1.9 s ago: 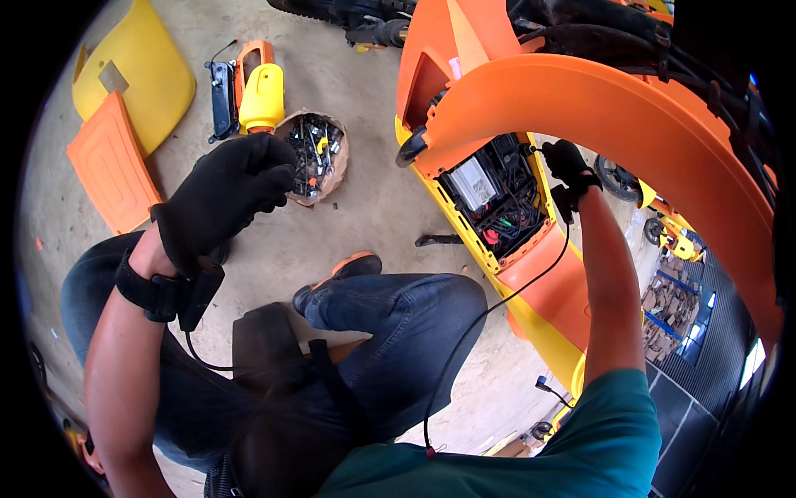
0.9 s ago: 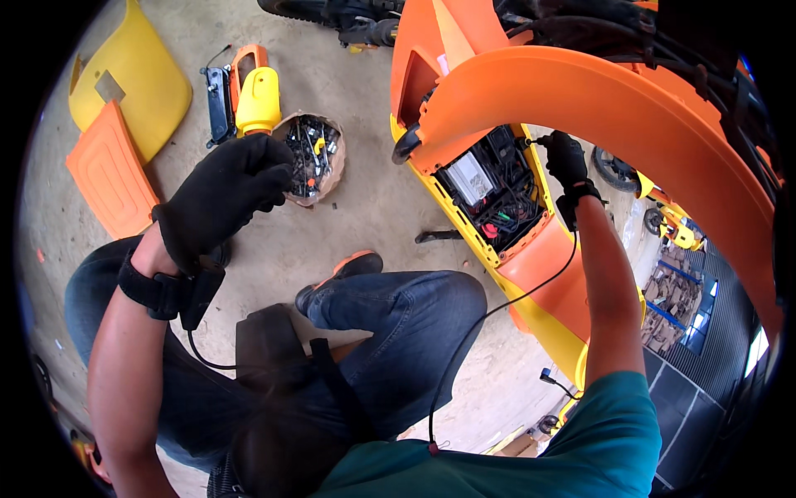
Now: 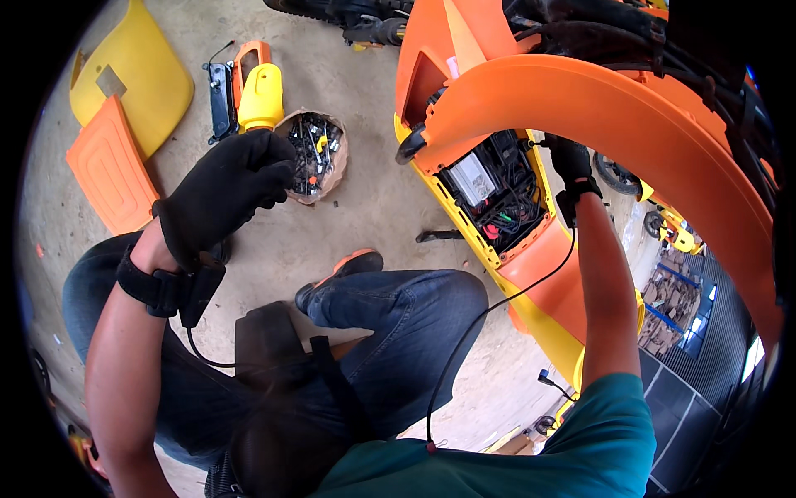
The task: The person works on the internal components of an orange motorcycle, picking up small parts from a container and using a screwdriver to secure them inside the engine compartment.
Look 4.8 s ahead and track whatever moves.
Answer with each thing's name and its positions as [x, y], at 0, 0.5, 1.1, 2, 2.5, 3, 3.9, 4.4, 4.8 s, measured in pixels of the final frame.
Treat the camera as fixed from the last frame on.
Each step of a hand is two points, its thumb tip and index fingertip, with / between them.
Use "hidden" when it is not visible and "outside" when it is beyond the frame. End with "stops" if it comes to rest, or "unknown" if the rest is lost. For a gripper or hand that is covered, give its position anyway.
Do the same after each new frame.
right hand: [559, 149]/[556, 144] [565, 151]/[558, 145] [555, 149]/[553, 144] [558, 149]/[555, 137] [557, 146]/[557, 147] [552, 145]/[556, 145] [546, 143]/[549, 140] [543, 143]/[549, 130] [546, 146]/[550, 140]

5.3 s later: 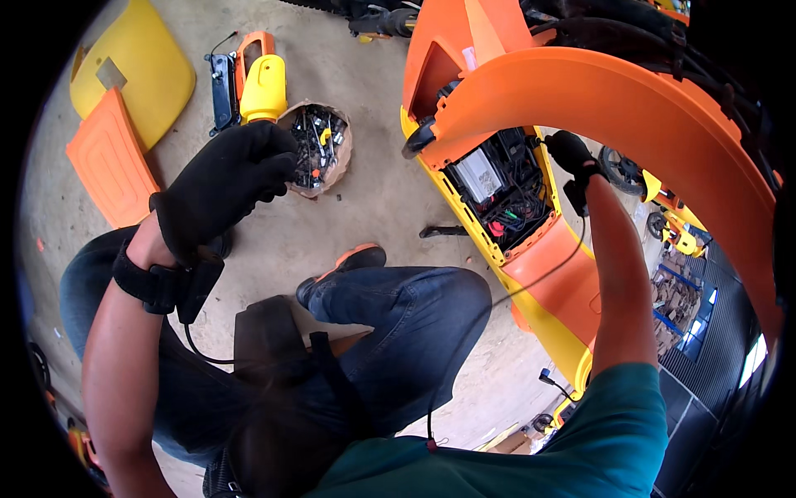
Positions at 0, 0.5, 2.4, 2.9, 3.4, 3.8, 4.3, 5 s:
black-handled screwdriver: [544, 141] [536, 139] [544, 141] [544, 141] [543, 140] [547, 143] [501, 158] hidden
left hand: [293, 165]/[295, 154] [296, 167]/[299, 155] [299, 169]/[302, 156] [294, 168]/[299, 156] [300, 167]/[303, 155] [301, 166]/[307, 161] [357, 181]/[350, 153] [405, 166]/[411, 96]
right hand: [547, 136]/[551, 136] [550, 144]/[554, 145] [550, 139]/[557, 139] [548, 135]/[551, 137] [547, 135]/[554, 137] [552, 127]/[559, 136] [495, 159]/[496, 159] [450, 156]/[453, 148]

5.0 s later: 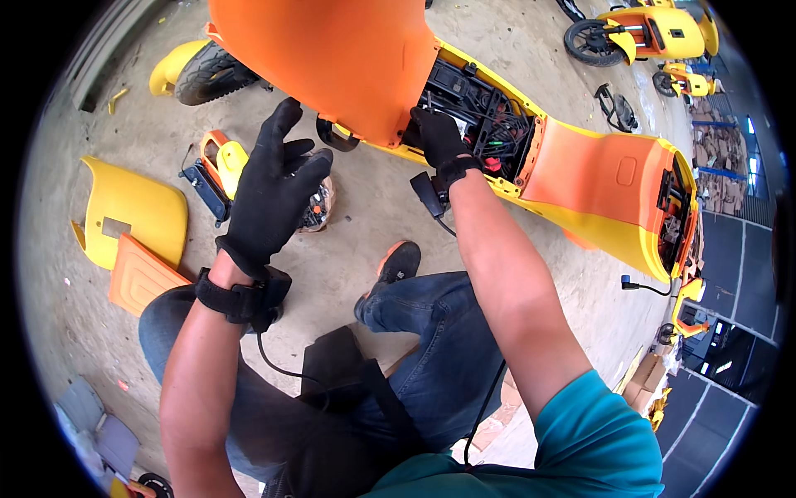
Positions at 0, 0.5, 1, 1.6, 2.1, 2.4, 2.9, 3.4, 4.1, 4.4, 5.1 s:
left hand: [323, 156]/[302, 106] [325, 148]/[319, 98] [328, 149]/[318, 101] [312, 141]/[295, 83] [322, 152]/[302, 92] [320, 159]/[300, 103] [323, 173]/[319, 115] [336, 176]/[332, 117] [335, 180]/[332, 121] [330, 180]/[327, 123] [235, 157]/[233, 136]
right hand: [410, 128]/[409, 120] [410, 117]/[407, 118] [409, 117]/[405, 121] [407, 109]/[401, 115] [412, 115]/[410, 118] [411, 111]/[409, 118] [404, 129]/[413, 126] [419, 118]/[410, 113] [420, 115]/[410, 112] [416, 122]/[411, 115] [423, 150]/[414, 149]

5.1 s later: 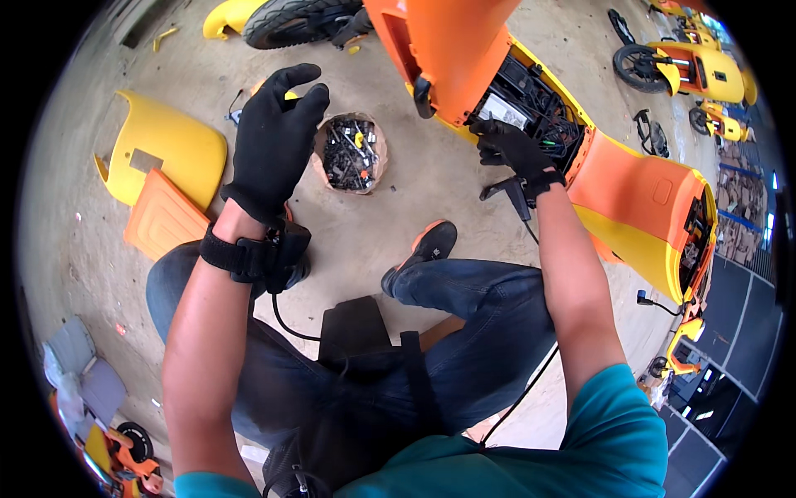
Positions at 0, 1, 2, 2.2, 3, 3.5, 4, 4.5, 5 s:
metal socket wrench: hidden [301, 121] [301, 121] [301, 121] [301, 121] [301, 121] [319, 96] [318, 110] [324, 107]
left hand: [325, 93]/[320, 76] [233, 142]/[234, 131] [234, 153]/[235, 146] [234, 154]/[236, 149] [241, 155]/[244, 149] [247, 158]/[248, 151] [252, 158]/[251, 151] [254, 159]/[252, 151] [257, 159]/[257, 154]
right hand: [483, 135]/[473, 132] [344, 161]/[344, 149] [360, 167]/[369, 168] [356, 170]/[359, 173] [353, 156]/[351, 160] [361, 154]/[362, 159] [361, 125]/[360, 131] [358, 149]/[355, 149] [362, 160]/[368, 159]

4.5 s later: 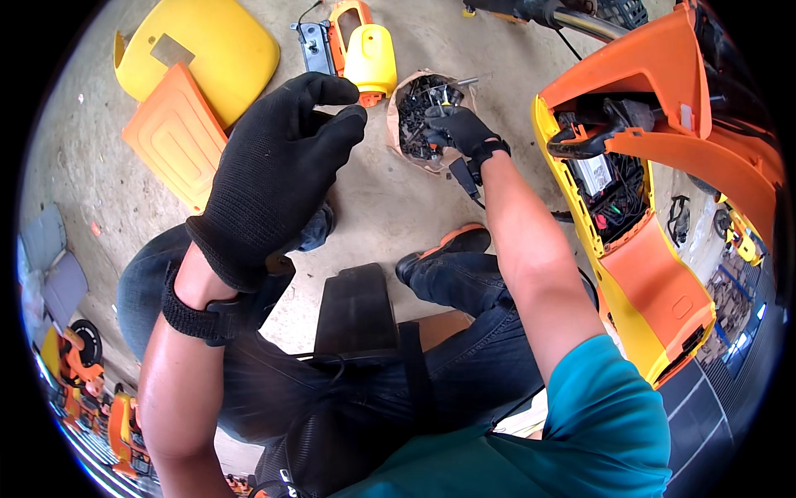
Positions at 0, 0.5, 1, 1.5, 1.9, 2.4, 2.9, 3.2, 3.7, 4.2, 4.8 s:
black-handled screwdriver: hidden hidden hidden hidden hidden [454, 91] [502, 117] [569, 222] [602, 273] [580, 276] [602, 269]
left hand: [356, 120]/[347, 99] [361, 123]/[354, 106] [360, 125]/[354, 108] [362, 128]/[358, 108] [363, 132]/[357, 110] [382, 127]/[378, 108] [466, 148]/[466, 134] [564, 166]/[561, 199] [609, 211]/[593, 250] [550, 266]/[571, 253] [574, 230]/[572, 229]
right hand: [433, 121]/[427, 117] [428, 131]/[432, 131] [420, 134]/[424, 126] [422, 133]/[428, 128] [420, 137]/[424, 131] [434, 117]/[432, 107] [496, 142]/[494, 141] [556, 238]/[554, 219] [588, 288]/[601, 261] [567, 290]/[583, 264] [596, 280]/[599, 249]

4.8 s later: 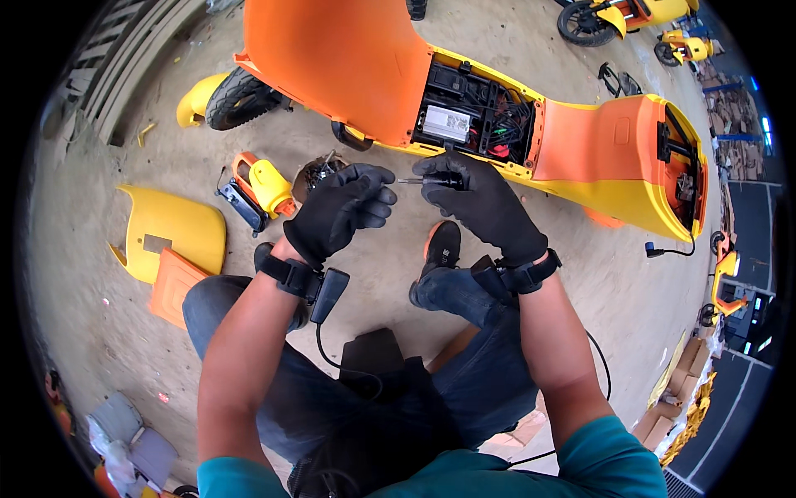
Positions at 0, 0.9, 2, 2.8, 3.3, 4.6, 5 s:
black-handled screwdriver: [435, 181] [387, 183] [387, 187] [391, 197] [383, 207] [367, 190] [373, 191]
left hand: [372, 179]/[388, 180] [340, 184]/[357, 178] [343, 190]/[355, 188] [351, 191]/[359, 198] [357, 189]/[363, 196] [352, 182]/[355, 168] [356, 183]/[363, 177]
right hand: [429, 191]/[424, 171] [385, 192]/[379, 173] [385, 198]/[382, 175] [383, 207]/[383, 197] [375, 217]/[375, 200] [379, 193]/[365, 178] [387, 187]/[373, 174]

